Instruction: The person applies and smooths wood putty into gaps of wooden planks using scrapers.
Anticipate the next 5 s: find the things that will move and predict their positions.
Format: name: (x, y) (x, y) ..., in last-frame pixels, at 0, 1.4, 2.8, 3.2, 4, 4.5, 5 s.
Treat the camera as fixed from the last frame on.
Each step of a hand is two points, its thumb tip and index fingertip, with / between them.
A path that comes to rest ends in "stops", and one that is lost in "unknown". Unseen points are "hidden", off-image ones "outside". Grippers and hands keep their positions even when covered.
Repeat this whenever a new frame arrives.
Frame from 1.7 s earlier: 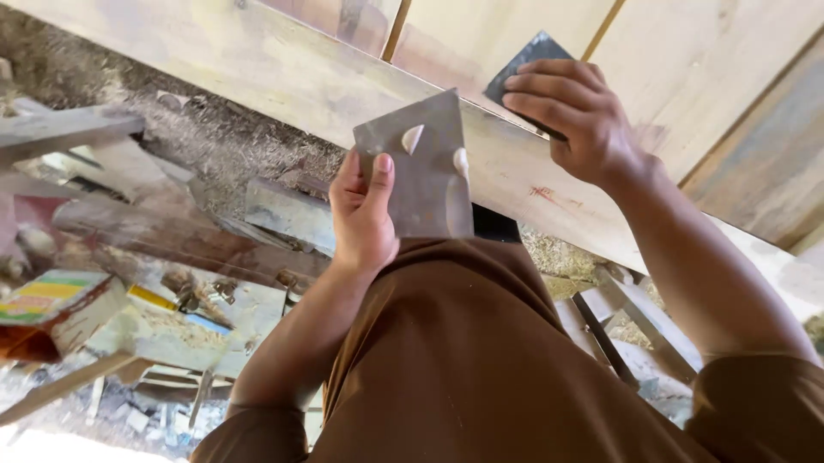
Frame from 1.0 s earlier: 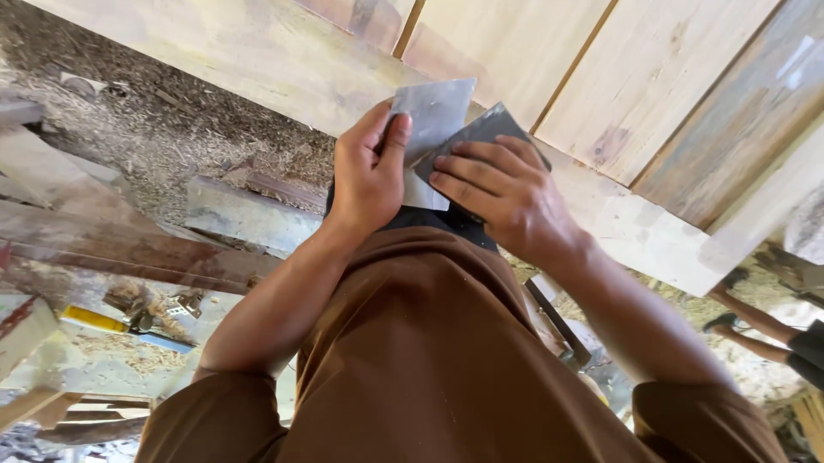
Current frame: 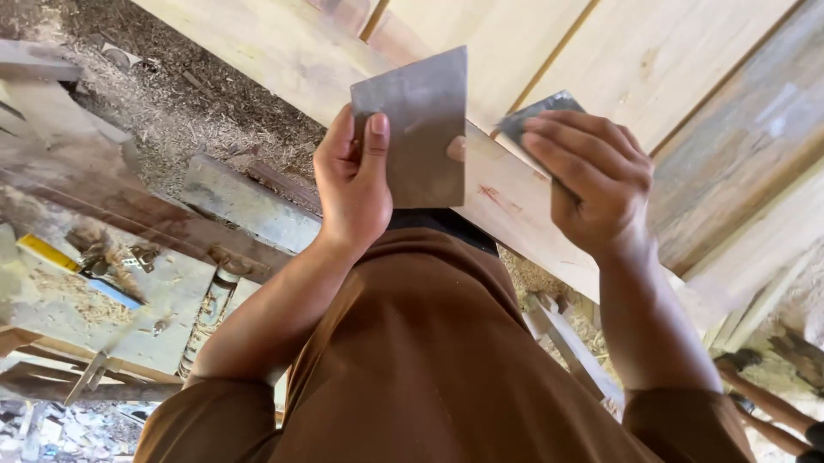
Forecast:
large gray metal scraper: (415, 131) (143, 71) (171, 92) (181, 100) (199, 105) (206, 113) (212, 123)
small dark scraper: (541, 131) outside (453, 3) outside (423, 46) (440, 63) (450, 60)
left hand: (375, 117)/(389, 126) (69, 71)/(78, 57) (107, 86)/(122, 75) (120, 95)/(131, 83) (134, 100)/(145, 83) (142, 111)/(149, 91) (152, 121)/(158, 108)
right hand: (553, 132)/(536, 121) outside (451, 48)/(413, 31) outside (444, 69)/(434, 66) (463, 81)/(432, 59) outside

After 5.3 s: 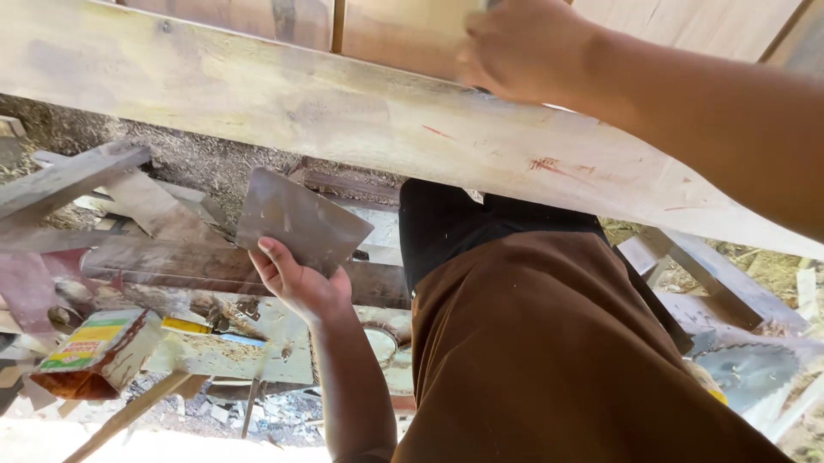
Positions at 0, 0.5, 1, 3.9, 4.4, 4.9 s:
large gray metal scraper: (300, 223) (384, 157) (350, 187) (151, 229) (153, 234) (160, 226)
small dark scraper: (483, 51) (459, 195) (459, 111) hidden hidden (222, 74)
left hand: (258, 248)/(258, 226) (342, 182)/(348, 161) (310, 205)/(318, 186) (109, 253)/(118, 234) (107, 260)/(114, 241) (114, 254)/(123, 235)
right hand: (480, 74)/(491, 74) (490, 213)/(454, 224) (453, 130)/(438, 147) unknown

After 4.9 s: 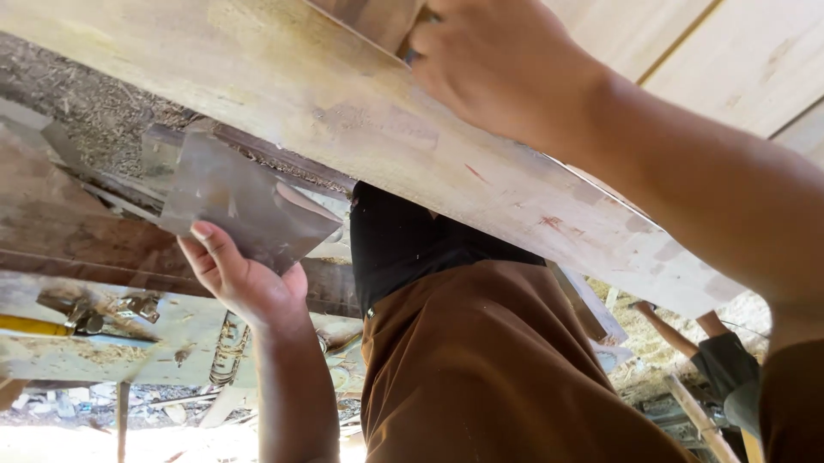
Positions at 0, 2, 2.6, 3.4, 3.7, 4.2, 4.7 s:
large gray metal scraper: (245, 203) (261, 207) (287, 205) (359, 238) (396, 228) (478, 231) (503, 227)
small dark scraper: (409, 49) hidden (591, 68) (616, 120) (523, 281) (609, 180) (594, 198)
left hand: (192, 233)/(181, 203) (209, 229)/(205, 203) (241, 229)/(247, 207) (320, 261)/(307, 225) (359, 254)/(361, 227) (443, 235)/(446, 209) (462, 226)/(473, 203)
right hand: (450, 71)/(464, 73) (462, 68)/(464, 65) (555, 127)/(524, 119) (575, 176)/(581, 174) (547, 316)/(522, 314) (598, 208)/(598, 214) (595, 213)/(599, 214)

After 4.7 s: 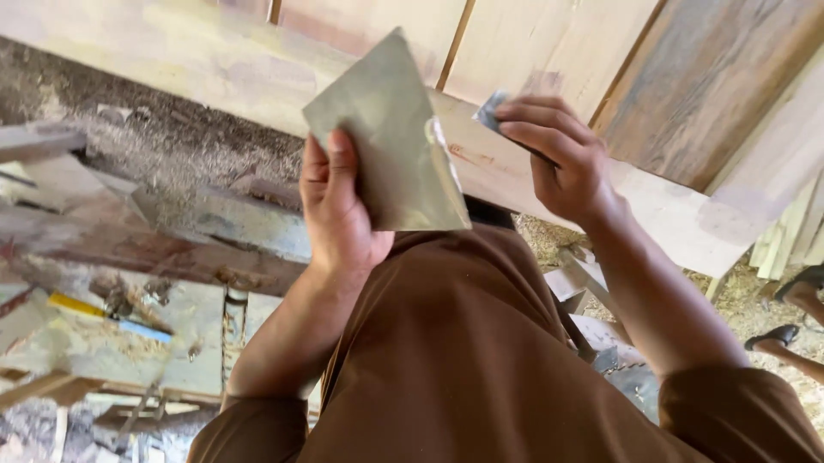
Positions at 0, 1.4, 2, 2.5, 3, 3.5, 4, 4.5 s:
large gray metal scraper: (389, 139) (358, 178) (412, 170) (415, 176) (352, 104) (439, 122) (343, 105) (363, 111)
small dark scraper: (505, 118) (538, 75) (514, 146) (505, 127) (505, 205) (479, 198) (456, 192) (438, 179)
left hand: (339, 135)/(352, 115) (304, 161)/(329, 139) (360, 153)/(385, 134) (377, 145)/(401, 131) (295, 106)/(315, 90) (360, 106)/(380, 85) (305, 142)/(316, 127) (335, 169)/(336, 146)
right hand: (517, 138)/(506, 130) (573, 13)/(578, 10) (515, 95)/(528, 95) (499, 64)/(515, 60) (504, 196)/(533, 187) (486, 156)/(489, 144) (458, 216)/(447, 201) (424, 209)/(424, 204)

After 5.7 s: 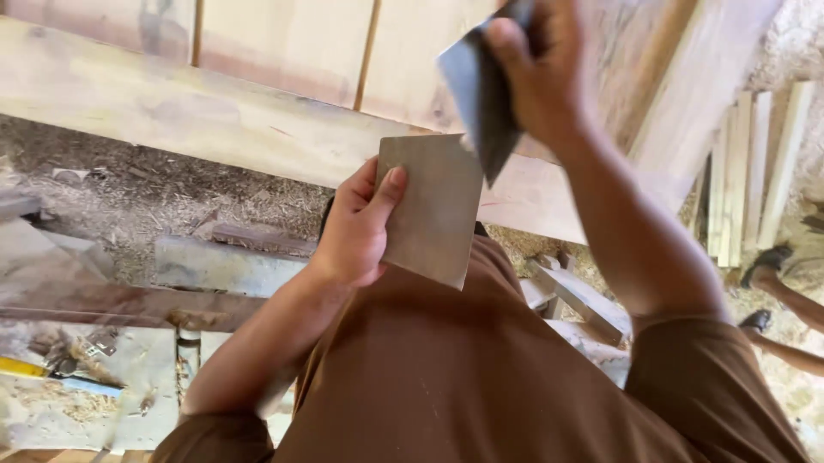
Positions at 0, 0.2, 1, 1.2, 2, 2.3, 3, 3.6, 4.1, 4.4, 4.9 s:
large gray metal scraper: (430, 206) (441, 206) (363, 220) (364, 217) (265, 111) (159, 110) (162, 150) (172, 155) (178, 161) (190, 165) (198, 166)
small dark scraper: (484, 93) (501, 140) (517, 162) (503, 184) (333, 109) (350, 35) (298, 7) (244, 9) (269, 3) (305, 1) outside
left hand: (397, 166)/(415, 155) (409, 170)/(428, 160) (341, 223)/(344, 210) (341, 216)/(343, 203) (246, 110)/(253, 104) (140, 116)/(145, 117) (140, 154)/(146, 150) (148, 157)/(154, 156) (154, 164)/(159, 160) (162, 168)/(169, 165) (170, 169)/(176, 166)
right hand: (505, 33)/(520, 31) (512, 90)/(507, 74) (513, 167)/(523, 151) (499, 188)/(501, 164) (329, 130)/(311, 129) (352, 69)/(323, 66) (301, 33)/(289, 36) (265, 1)/(252, 5) outside/(268, 4) (301, 17)/(293, 23) (357, 34)/(328, 38)

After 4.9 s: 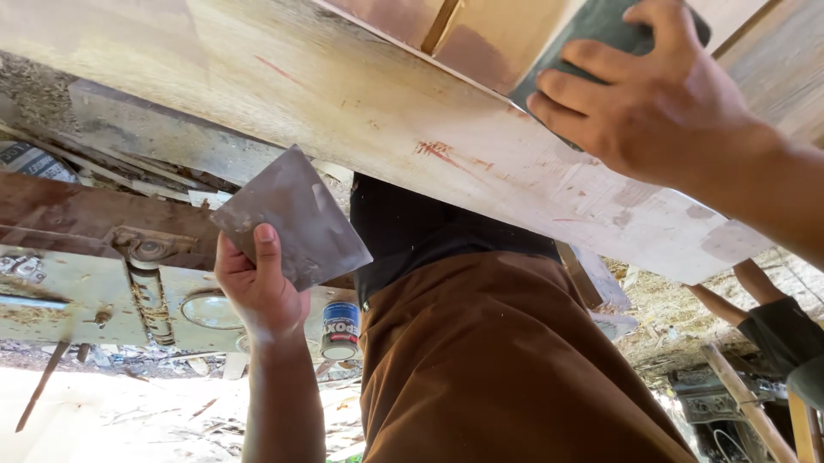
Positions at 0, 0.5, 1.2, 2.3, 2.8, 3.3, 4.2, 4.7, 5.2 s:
large gray metal scraper: (294, 220) (288, 224) (311, 221) (348, 154) (356, 147) (315, 175) (558, 197) (575, 176) (521, 188)
small dark scraper: (599, 54) (500, 47) (580, 73) (502, 93) (513, 147) (621, 118) (613, 285) (637, 263) hidden
left hand: (260, 229)/(261, 216) (258, 234)/(257, 216) (279, 231)/(280, 218) (309, 168)/(311, 154) (328, 153)/(332, 147) (284, 191)/(270, 164) (553, 201)/(556, 177) (574, 173)/(572, 159) (512, 189)/(510, 166)
right hand: (575, 100)/(527, 90) (536, 51)/(487, 46) (593, 94)/(553, 81) (528, 95)/(509, 98) (480, 199)/(458, 192) (649, 120)/(615, 124) (624, 288)/(622, 256) (634, 258)/(639, 248) unknown

